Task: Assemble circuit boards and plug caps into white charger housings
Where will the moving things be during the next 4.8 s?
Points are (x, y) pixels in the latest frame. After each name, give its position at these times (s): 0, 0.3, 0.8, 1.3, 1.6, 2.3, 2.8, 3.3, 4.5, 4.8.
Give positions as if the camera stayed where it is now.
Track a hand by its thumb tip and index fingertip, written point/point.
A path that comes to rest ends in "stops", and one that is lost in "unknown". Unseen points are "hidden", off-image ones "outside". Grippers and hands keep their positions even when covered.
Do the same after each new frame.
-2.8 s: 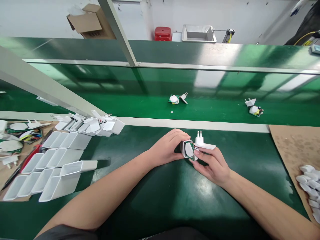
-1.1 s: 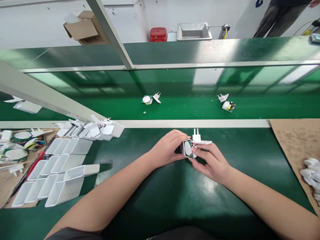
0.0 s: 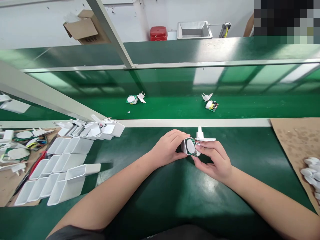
circuit board with wired plug cap: (193, 145) (193, 145) (192, 146) (191, 147) (192, 147) (191, 147) (191, 148) (190, 148) (189, 143) (186, 139)
left hand: (190, 153)/(192, 139) (190, 154)/(192, 138) (191, 156)/(192, 139) (191, 156)/(192, 139) (190, 156)/(192, 139) (191, 157)/(193, 140) (191, 158)/(193, 140) (191, 158)/(192, 140) (194, 158)/(186, 147) (193, 156)/(185, 143)
right hand: (195, 155)/(196, 147) (195, 156)/(197, 146) (195, 156)/(197, 148) (195, 157)/(196, 149) (195, 157)/(196, 149) (195, 157)/(195, 149) (195, 157)/(195, 149) (194, 157)/(194, 149) (193, 154)/(186, 146) (193, 155)/(184, 148)

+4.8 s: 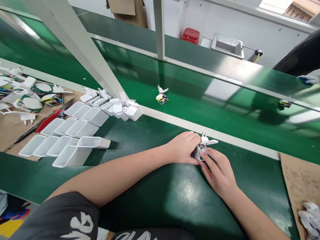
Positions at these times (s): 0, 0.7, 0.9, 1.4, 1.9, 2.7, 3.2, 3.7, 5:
white charger housing: (198, 153) (193, 169) (198, 194) hidden hidden hidden hidden hidden (186, 139)
circuit board with wired plug cap: (203, 146) (198, 167) hidden hidden hidden hidden hidden hidden (191, 122)
left hand: (202, 164)/(198, 149) (201, 160)/(199, 145) (204, 161)/(206, 141) (204, 153)/(212, 140) (203, 150)/(209, 144) (189, 129)/(192, 124) (191, 128)/(192, 124) (192, 127)/(193, 123) (188, 119)/(188, 120)
right hand: (203, 162)/(203, 154) (203, 158)/(202, 148) (215, 148)/(212, 141) (223, 143)/(217, 139) (221, 146)/(216, 141) (208, 158)/(203, 151) (214, 155)/(212, 148) (205, 153)/(201, 146) (198, 117)/(194, 111)

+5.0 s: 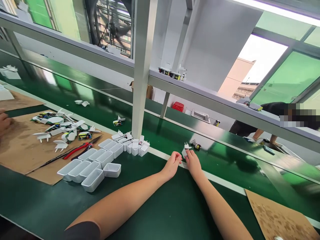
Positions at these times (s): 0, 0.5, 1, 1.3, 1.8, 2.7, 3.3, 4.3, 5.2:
white charger housing: (185, 153) (168, 144) stops
circuit board with wired plug cap: (186, 147) (169, 137) stops
white charger housing: (112, 170) (112, 170) (112, 170) (112, 170) (112, 170) (122, 169) (180, 163) (182, 166) (180, 165)
circuit board with wired plug cap: (196, 145) (193, 145) (187, 140) (188, 142) (196, 172) (196, 168) (196, 172) (195, 162) (196, 160)
left hand: (181, 155)/(180, 158) (182, 156)/(182, 159) (184, 157)/(182, 159) (183, 157)/(182, 159) (183, 159)/(183, 161) (120, 172)/(130, 168) (182, 165)/(182, 162) (182, 172)/(187, 160) (182, 170)/(184, 158)
right hand: (187, 156)/(184, 152) (194, 146)/(199, 144) (185, 141)/(188, 139) (186, 142)/(189, 143) (197, 164)/(194, 166) (194, 171)/(194, 160) (198, 166)/(193, 170) (199, 163)/(195, 160) (200, 162)/(198, 156)

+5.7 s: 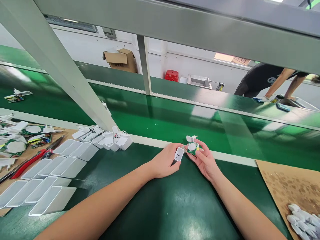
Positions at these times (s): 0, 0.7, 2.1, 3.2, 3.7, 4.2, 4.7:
white charger housing: (178, 155) (180, 160) (180, 163) stops
circuit board with wired plug cap: (193, 147) (187, 157) (185, 161) (187, 159) (185, 161) stops
left hand: (179, 163)/(185, 149) (184, 169)/(187, 154) (182, 171)/(187, 157) (184, 176)/(184, 162) (185, 175)/(185, 161) stops
right hand: (197, 151)/(195, 141) (189, 167)/(192, 159) (188, 170)/(187, 163) (188, 168)/(191, 160) (186, 169)/(187, 162) stops

